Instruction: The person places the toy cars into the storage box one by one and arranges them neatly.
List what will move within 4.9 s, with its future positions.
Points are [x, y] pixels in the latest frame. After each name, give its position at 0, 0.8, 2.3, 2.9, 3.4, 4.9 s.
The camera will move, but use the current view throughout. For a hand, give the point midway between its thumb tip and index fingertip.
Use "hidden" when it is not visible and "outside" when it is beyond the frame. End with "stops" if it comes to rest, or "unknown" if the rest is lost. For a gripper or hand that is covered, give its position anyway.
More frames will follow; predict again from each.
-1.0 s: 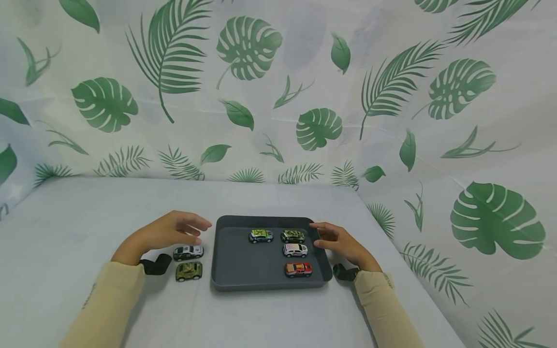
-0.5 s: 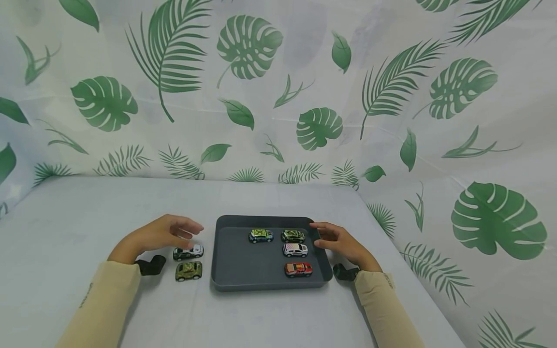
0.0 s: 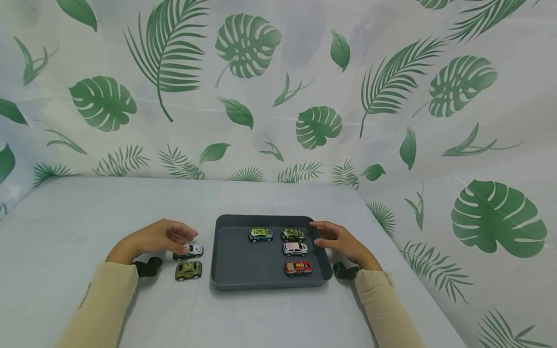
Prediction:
white and green toy car: [188, 251] [189, 250] [194, 230] [201, 230] [208, 231] [227, 231]
left hand: [201, 244] [200, 250] [208, 230] [216, 229] [222, 230] [240, 231]

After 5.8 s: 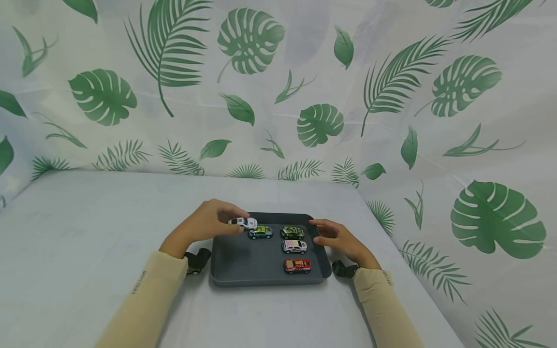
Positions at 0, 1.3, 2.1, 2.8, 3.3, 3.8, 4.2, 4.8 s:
white and green toy car: [243, 223] [256, 226] [261, 232] [262, 242] [261, 247] stops
left hand: [255, 223] [269, 226] [274, 231] [276, 242] [274, 247] [273, 246] [271, 240] [266, 236]

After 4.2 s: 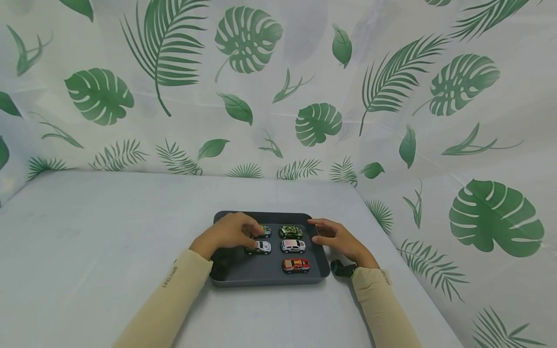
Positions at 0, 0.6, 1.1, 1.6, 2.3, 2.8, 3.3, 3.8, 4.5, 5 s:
left hand: [270, 240] [264, 236] [257, 236] [248, 237] [233, 244] [222, 248] [215, 251] [208, 258] [202, 263] [200, 264]

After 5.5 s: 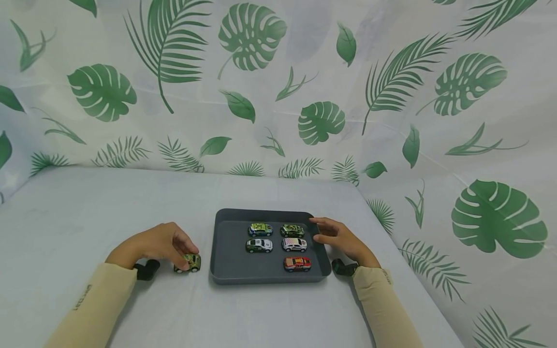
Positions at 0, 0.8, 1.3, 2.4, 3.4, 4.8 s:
olive camouflage toy car: [187, 263] [185, 250] [196, 248] [222, 256] [234, 257] [254, 260]
left hand: [201, 262] [201, 250] [210, 247] [238, 256] [250, 258] [270, 260]

